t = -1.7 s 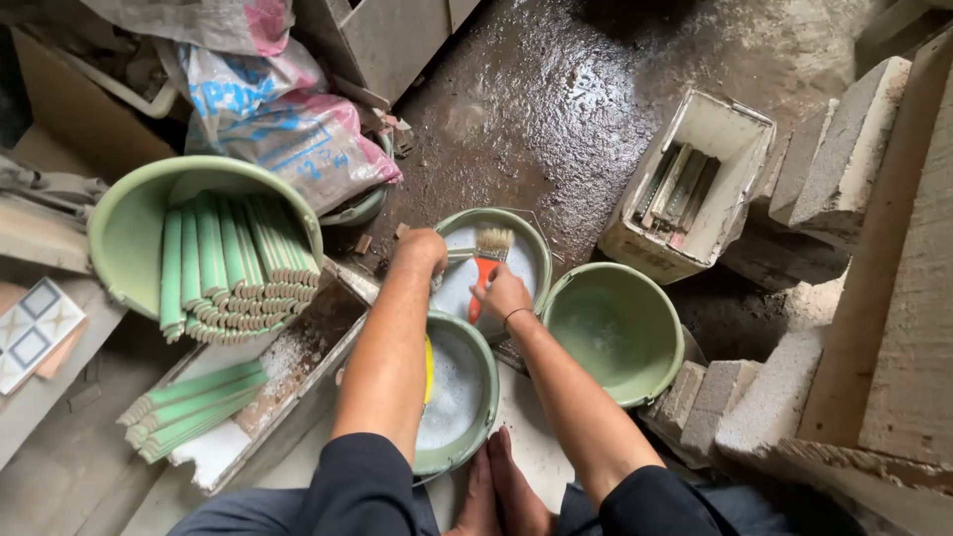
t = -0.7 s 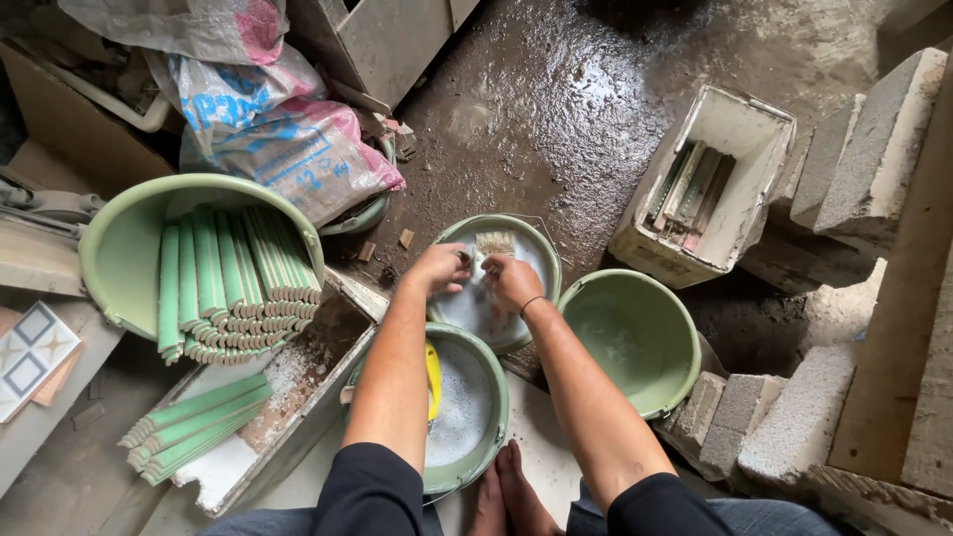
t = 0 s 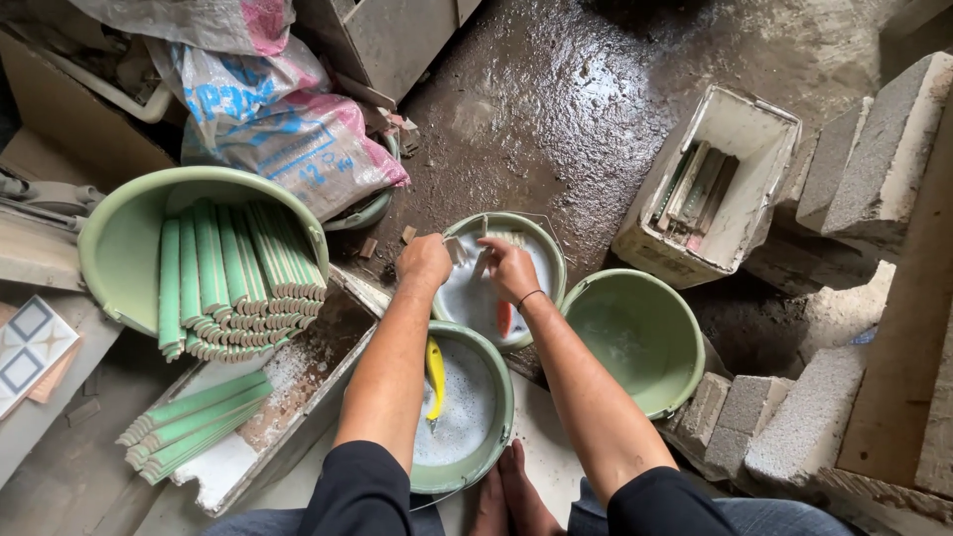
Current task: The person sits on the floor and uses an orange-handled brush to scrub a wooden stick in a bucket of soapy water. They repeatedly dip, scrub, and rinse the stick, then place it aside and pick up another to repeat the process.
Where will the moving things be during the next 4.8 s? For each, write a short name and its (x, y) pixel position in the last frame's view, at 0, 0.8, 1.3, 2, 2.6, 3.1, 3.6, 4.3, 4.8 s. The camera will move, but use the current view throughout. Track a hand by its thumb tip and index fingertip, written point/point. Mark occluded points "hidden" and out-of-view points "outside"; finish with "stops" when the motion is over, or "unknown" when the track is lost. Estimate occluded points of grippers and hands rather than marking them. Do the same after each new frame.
orange-handled paintbrush: (505, 286) (493, 274) (510, 263) (520, 261) (508, 239) (521, 256) (503, 239) (514, 241) (513, 241)
flat brown stick: (457, 253) (460, 271) (465, 265) (467, 265) (469, 271) (467, 265) (470, 273) (478, 276) (477, 280)
left hand: (447, 256)/(443, 255) (455, 270)/(453, 266) (470, 278)/(466, 268) (468, 273)/(465, 264) (468, 273)/(467, 271) (466, 273)/(468, 262) (463, 280)/(472, 273) (470, 281)/(479, 274) (472, 283)/(481, 276)
right hand: (488, 258)/(476, 238) (495, 269)/(498, 243) (501, 258)/(504, 250) (519, 254)/(522, 249) (508, 244)/(505, 235) (512, 260)/(517, 258) (503, 244)/(502, 233) (514, 236)/(520, 235) (518, 233)/(523, 231)

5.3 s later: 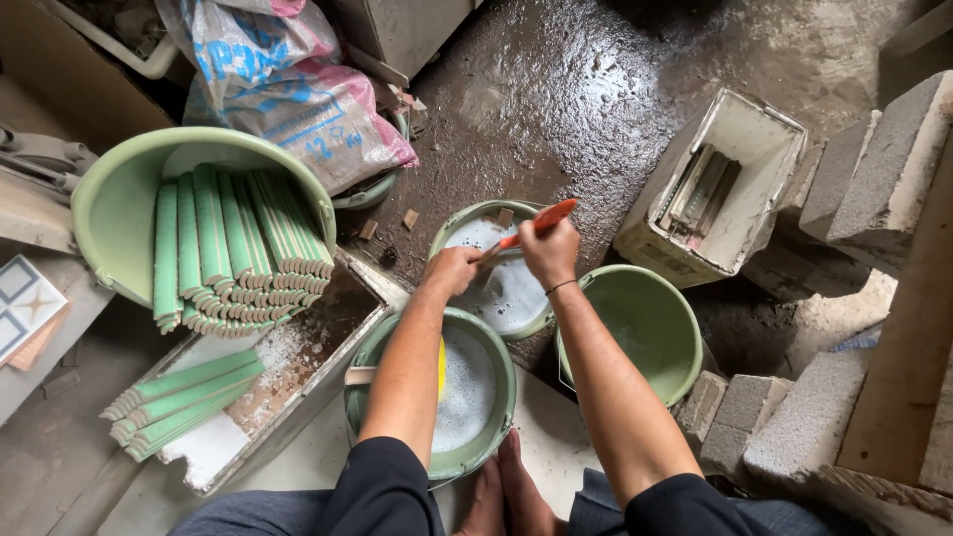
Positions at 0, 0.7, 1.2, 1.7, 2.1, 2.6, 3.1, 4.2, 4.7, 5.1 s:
orange-handled paintbrush: (526, 234) (532, 238) (542, 232) (531, 260) (510, 277) (515, 279) (514, 268) (509, 279) (521, 265) (516, 243)
flat brown stick: (481, 270) (481, 269) (479, 265) (472, 256) (468, 241) (471, 243) (485, 267) (458, 270) (492, 283) (486, 238)
left hand: (479, 271)/(489, 265) (480, 266)/(489, 258) (479, 262)/(483, 255) (472, 265)/(478, 247) (459, 238)/(460, 239) (459, 227)/(461, 244) (463, 230)/(465, 218) (442, 243)/(441, 234) (464, 225)/(471, 221) (474, 194)/(481, 195)
right hand: (528, 225)/(534, 223) (539, 228)/(545, 232) (547, 222)/(554, 224) (523, 260)/(527, 255) (505, 283)/(502, 278) (510, 282)/(511, 281) (507, 274)/(508, 274) (498, 287)/(502, 275) (501, 270)/(509, 245) (494, 236)/(505, 213)

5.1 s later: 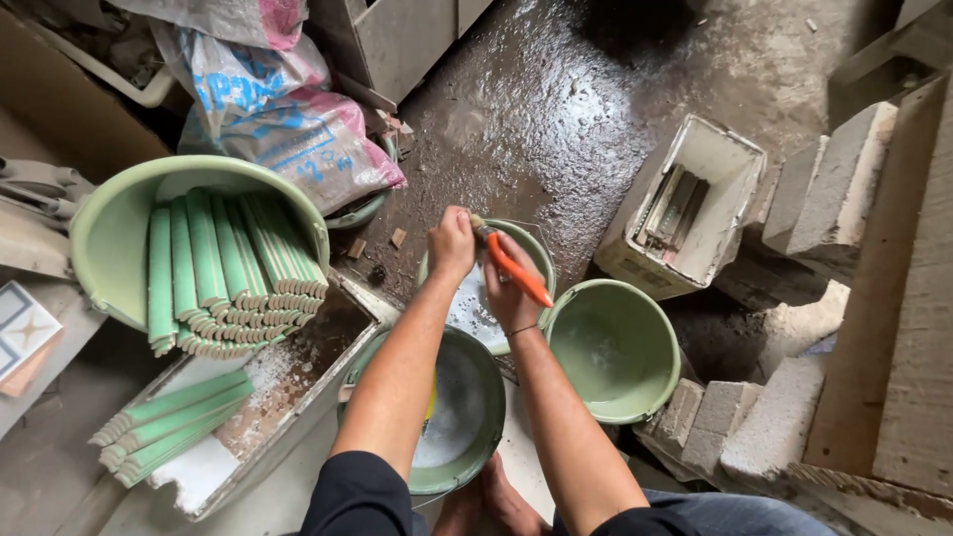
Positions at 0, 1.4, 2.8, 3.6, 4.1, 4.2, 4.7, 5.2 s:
orange-handled paintbrush: (506, 261) (493, 287) (514, 311) (506, 282) (533, 254) (536, 254) (537, 267) (524, 287)
flat brown stick: (478, 256) (454, 251) (459, 253) (471, 255) (473, 276) (474, 278) (482, 275) (475, 249)
left hand: (466, 215)/(472, 216) (422, 219)/(435, 215) (424, 212)/(437, 207) (441, 217)/(456, 214) (471, 243)/(477, 224) (478, 248)/(484, 226) (480, 243)/(483, 217) (465, 228)/(466, 202)
right hand: (486, 255)/(496, 233) (476, 286)/(480, 266) (497, 309)/(502, 290) (487, 280)/(495, 261) (507, 246)/(527, 219) (512, 248)/(533, 221) (507, 262)/(526, 237) (500, 284)/(513, 261)

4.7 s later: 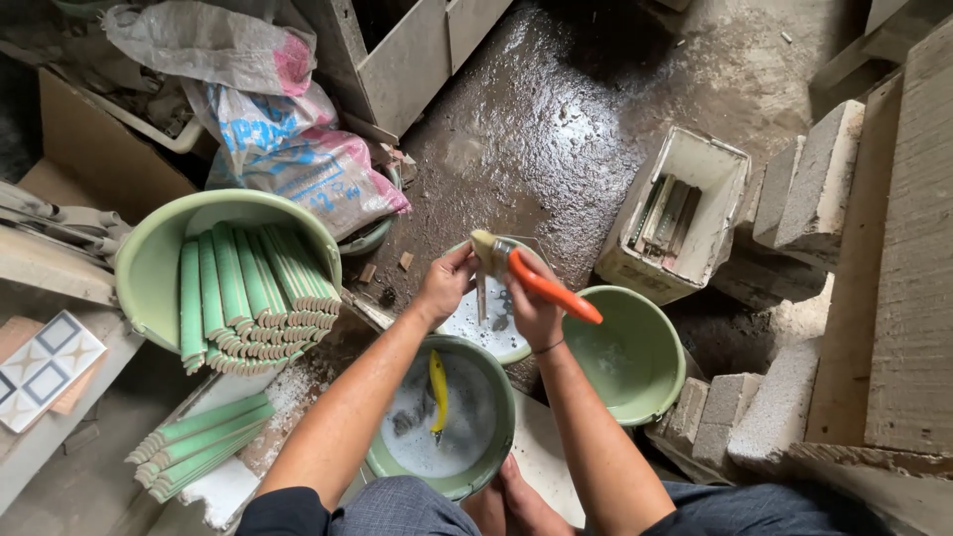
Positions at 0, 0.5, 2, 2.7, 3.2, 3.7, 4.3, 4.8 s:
orange-handled paintbrush: (532, 275) (522, 296) (539, 303) (555, 294) (562, 292) (520, 303) (552, 307) (558, 296)
flat brown stick: (481, 289) (473, 264) (450, 243) (464, 253) (438, 261) (435, 264) (460, 269) (460, 265)
left hand: (477, 258)/(479, 234) (462, 245)/(461, 220) (414, 218)/(403, 194) (445, 247)/(391, 235) (446, 251)/(430, 242) (457, 263)/(441, 245) (475, 263)/(461, 250) (471, 260)/(462, 245)
right hand: (504, 273)/(519, 248) (498, 295)/(509, 272) (514, 293)/(519, 282) (510, 281)/(529, 254) (530, 272)/(546, 244) (483, 289)/(497, 265) (517, 291)/(530, 271) (523, 290)/(523, 269)

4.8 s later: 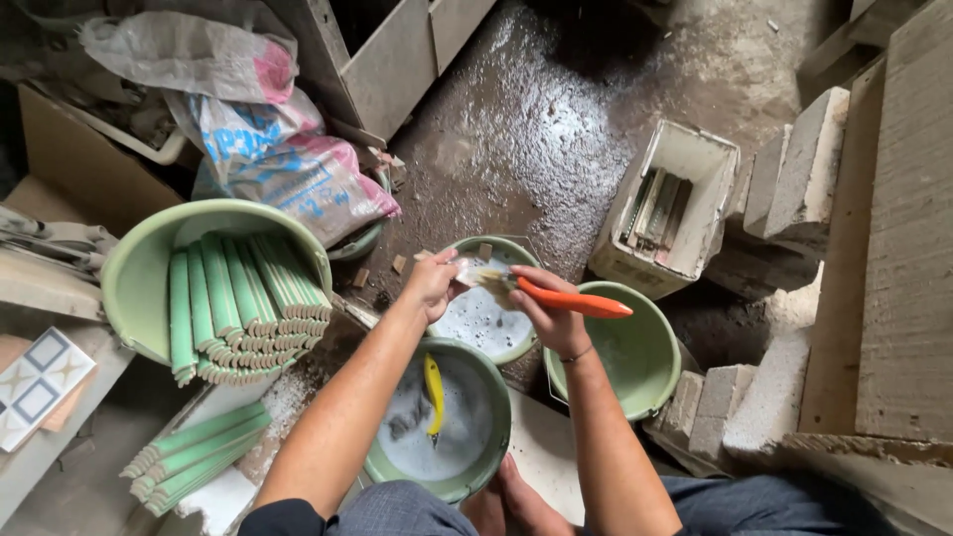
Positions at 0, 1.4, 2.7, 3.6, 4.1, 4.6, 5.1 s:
orange-handled paintbrush: (546, 296) (583, 290) (570, 300) (517, 270) (528, 283) (552, 299) (530, 301)
flat brown stick: (484, 252) (484, 252) (484, 252) (482, 271) (491, 277) (499, 282) (466, 269)
left hand: (461, 262)/(453, 247) (457, 295)/(451, 284) (466, 305)/(476, 295) (492, 306)/(481, 273) (492, 314)/(489, 273) (515, 321)/(518, 312) (471, 279)/(475, 271)
right hand: (511, 291)/(510, 271) (554, 273)/(562, 254) (542, 282)/(552, 264) (500, 270)/(508, 253) (512, 278)/(521, 260) (533, 286)/(545, 268) (506, 295)/(515, 275)

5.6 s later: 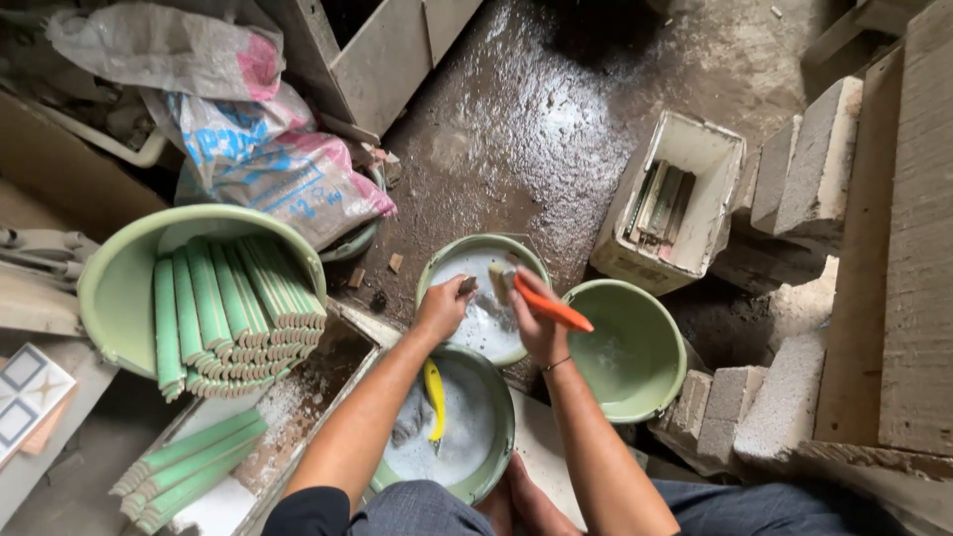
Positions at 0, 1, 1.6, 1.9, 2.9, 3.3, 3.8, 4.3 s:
orange-handled paintbrush: (533, 299) (504, 292) (518, 267) (509, 273) (549, 256) (516, 313) (508, 310) (514, 293)
flat brown stick: (466, 287) (478, 308) (478, 306) (477, 303) (469, 285) (468, 274) (470, 282) (470, 273)
left hand: (475, 298)/(475, 291) (479, 316)/(482, 317) (484, 315)/(488, 307) (490, 319)/(492, 311) (477, 294)/(482, 285) (459, 256)/(468, 239) (454, 249)/(468, 246) (456, 249)/(482, 247)
right hand: (513, 293)/(517, 268) (502, 312)/(486, 298) (507, 293)/(495, 272) (496, 298)/(486, 277) (517, 260)/(521, 235) (497, 312)/(503, 291) (487, 307)/(492, 290) (479, 282)/(489, 261)

